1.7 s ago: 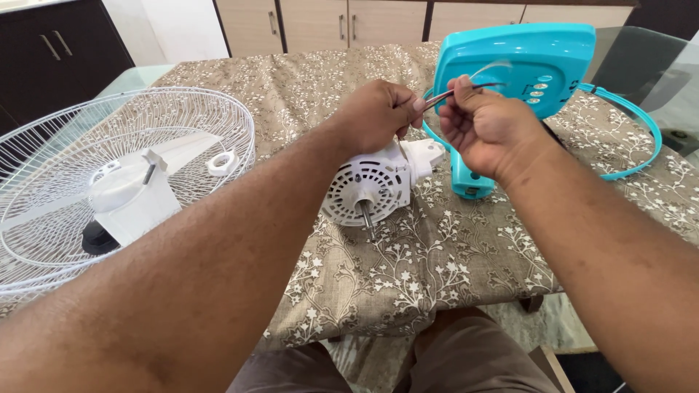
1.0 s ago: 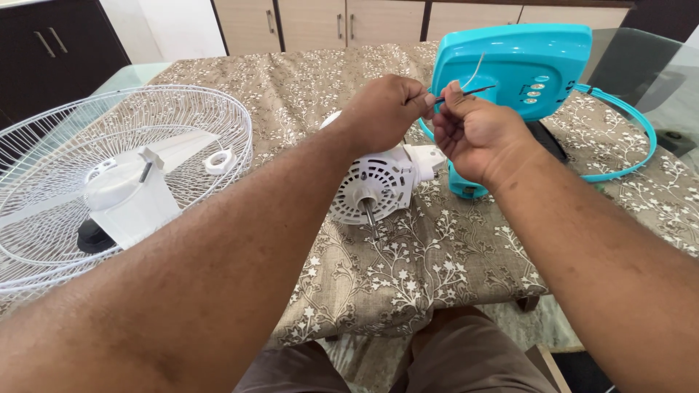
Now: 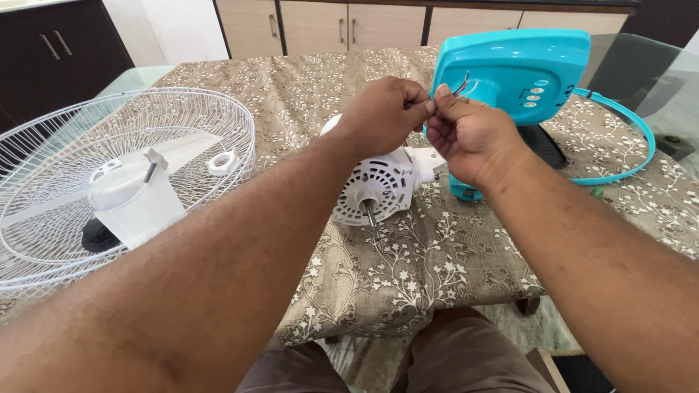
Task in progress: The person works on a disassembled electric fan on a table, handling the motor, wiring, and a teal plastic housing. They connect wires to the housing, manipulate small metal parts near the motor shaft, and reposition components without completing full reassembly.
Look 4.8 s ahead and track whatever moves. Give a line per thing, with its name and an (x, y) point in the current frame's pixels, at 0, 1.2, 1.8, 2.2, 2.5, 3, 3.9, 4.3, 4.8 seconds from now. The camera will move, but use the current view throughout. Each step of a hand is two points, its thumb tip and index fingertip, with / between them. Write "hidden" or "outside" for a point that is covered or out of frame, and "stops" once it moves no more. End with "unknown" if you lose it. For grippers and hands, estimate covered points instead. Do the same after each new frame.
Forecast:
left hand: (432, 107)/(425, 119) (438, 102)/(427, 111) (434, 97)/(427, 115) (435, 101)/(427, 115) (431, 93)/(426, 108) (427, 97)/(416, 114) (436, 106)/(426, 114) (432, 104)/(424, 109) (429, 102)/(423, 109)
right hand: (442, 86)/(438, 100) (440, 82)/(439, 95) (448, 91)/(441, 74) (440, 112)/(423, 88) (432, 102)/(424, 120) (441, 94)/(426, 113) (436, 94)/(443, 97) (441, 88)/(436, 97) (436, 97)/(436, 100)

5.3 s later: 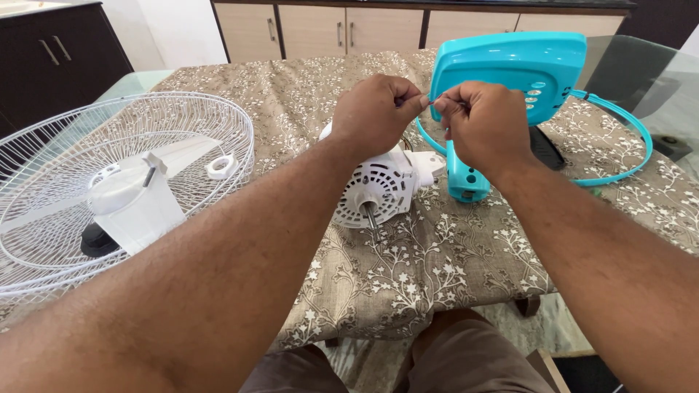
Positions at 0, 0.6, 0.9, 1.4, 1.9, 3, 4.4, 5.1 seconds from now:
teal plastic fan base housing: (503, 81) (503, 81) (503, 81) (503, 81) (503, 81) (503, 81) (536, 76) (528, 81)
bundle of colored motor wires: (431, 103) (432, 103) (433, 101) (432, 98) (429, 101) (431, 103) (422, 66) (426, 83)
left hand: (429, 101)/(415, 112) (430, 100)/(425, 103) (426, 95)/(418, 101) (424, 92)/(412, 105) (433, 106)/(426, 106) (429, 109)/(423, 109) (417, 67)/(409, 76) (419, 83)/(413, 91)
right hand: (436, 100)/(439, 109) (442, 93)/(438, 110) (443, 94)/(433, 110) (475, 115)/(474, 116) (435, 111)/(431, 101) (443, 101)/(437, 108) (498, 53)/(462, 69) (489, 55)/(454, 81)

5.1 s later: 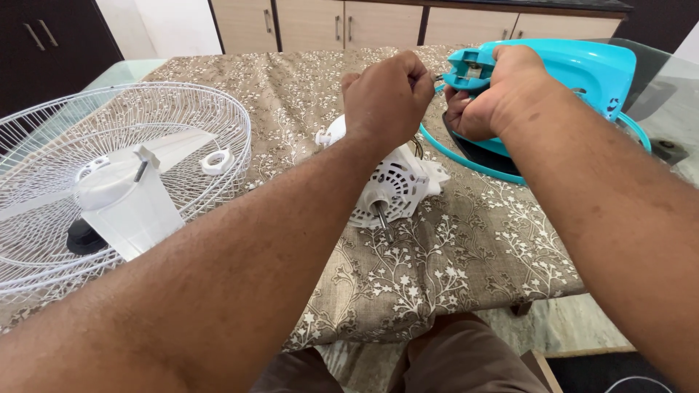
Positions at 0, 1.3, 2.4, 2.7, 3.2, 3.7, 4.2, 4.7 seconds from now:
teal plastic fan base housing: (562, 81) (563, 76) (545, 59) (544, 59) (552, 80) (601, 67) (661, 93) (664, 115)
bundle of colored motor wires: (437, 80) (443, 85) (438, 80) (435, 83) (434, 90) (425, 147) (450, 167) (476, 191)
left hand: (430, 80)/(423, 88) (434, 85)/(425, 96) (433, 80)/(427, 95) (433, 84)/(423, 98) (426, 89)/(416, 111) (445, 84)/(439, 96) (483, 103)/(486, 123) (503, 141)/(495, 148)
right hand: (501, 52)/(464, 79) (500, 62)/(460, 78) (498, 24)/(453, 72) (494, 27)/(453, 70) (477, 55)/(450, 83) (500, 85)/(477, 96) (545, 108)/(524, 120) (549, 153)/(545, 149)

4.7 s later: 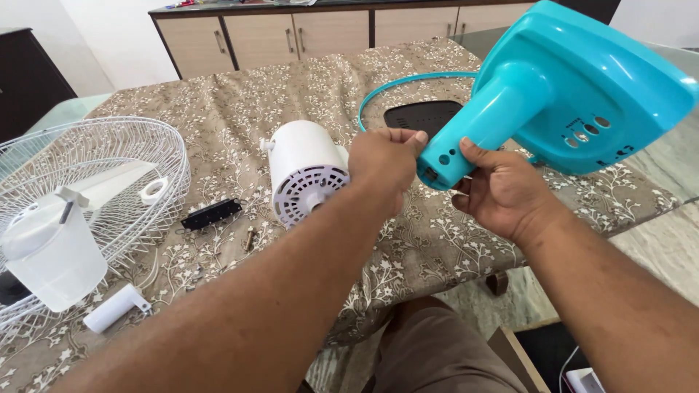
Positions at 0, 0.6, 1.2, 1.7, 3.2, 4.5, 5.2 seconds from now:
teal plastic fan base housing: (546, 96) (515, 109) (516, 109) (518, 106) (537, 107) (448, 40) (347, 51)
bundle of colored motor wires: (407, 185) (439, 210) (431, 198) (428, 195) (426, 170) (383, 107) (358, 142)
left hand: (424, 135)/(420, 142) (438, 191)/(409, 158) (433, 204)/(424, 212) (430, 202)/(414, 173) (425, 187)/(420, 183) (394, 132)/(388, 137) (333, 65)/(368, 82)
right hand: (464, 141)/(463, 138) (469, 155)/(457, 159) (472, 150)/(457, 159) (471, 154)/(459, 159) (468, 124)/(464, 134) (406, 42)/(412, 92) (366, 35)/(368, 86)

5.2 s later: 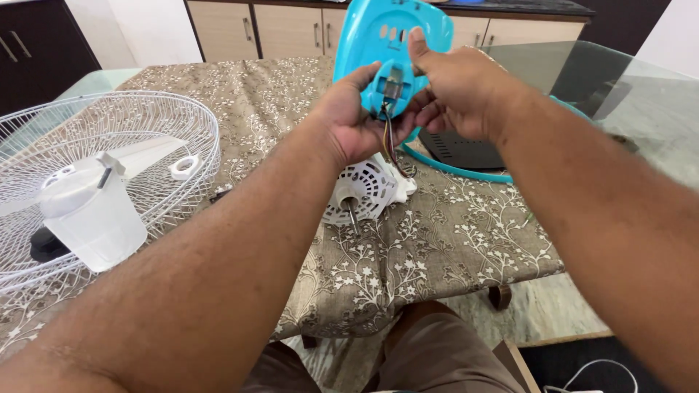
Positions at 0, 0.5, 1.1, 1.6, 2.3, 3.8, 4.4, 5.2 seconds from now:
teal plastic fan base housing: (391, 49) (361, 65) (359, 66) (360, 65) (358, 64) (361, 57) (351, 52) (350, 44)
bundle of colored motor wires: (390, 140) (381, 125) (383, 121) (382, 119) (385, 111) (409, 149) stops
left hand: (375, 62)/(406, 82) (356, 67)/(387, 86) (353, 67)/(393, 83) (352, 69)/(392, 82) (354, 69)/(396, 86) (388, 59)/(415, 84) (406, 65)/(407, 86) (419, 74)/(366, 89)
right hand: (413, 35)/(407, 86) (379, 132)/(388, 129) (389, 120)/(396, 126) (383, 119)/(390, 117) (386, 114)/(404, 120) (402, 123)/(402, 133) (419, 130)/(423, 116) (407, 152)/(444, 130)

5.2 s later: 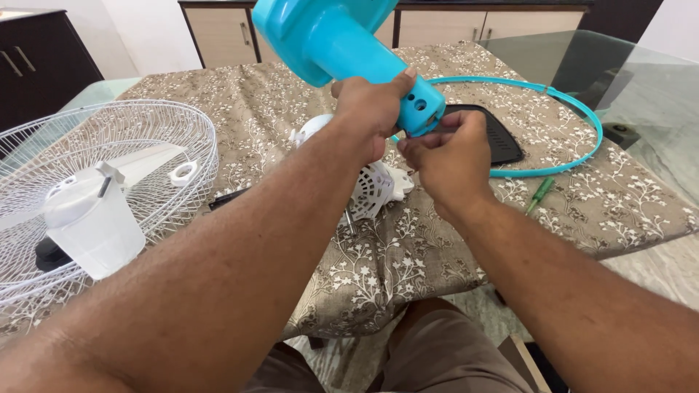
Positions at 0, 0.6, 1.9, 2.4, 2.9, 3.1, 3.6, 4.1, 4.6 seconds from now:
teal plastic fan base housing: (341, 42) (372, 32) (505, 56) (524, 88) (525, 90) (529, 89) (563, 96) (547, 87) (522, 63)
bundle of colored motor wires: (400, 143) (411, 151) hidden (456, 183) (453, 174) (446, 171) (431, 165) (431, 165) (391, 117)
left hand: (411, 68)/(360, 86) (427, 85)/(351, 76) (446, 167)/(419, 158) (449, 181)/(459, 181) (444, 195)/(434, 174) (451, 167)/(451, 163) (409, 154)/(423, 132) (384, 125)/(366, 132) (388, 123)/(394, 129)
right hand: (402, 147)/(438, 124) (410, 150)/(448, 132) (477, 126)/(469, 139) (489, 145)/(480, 155) (496, 144)/(483, 152) (503, 144)/(483, 152) (485, 146)/(480, 150) (451, 118)/(451, 127) (424, 89)/(428, 98)

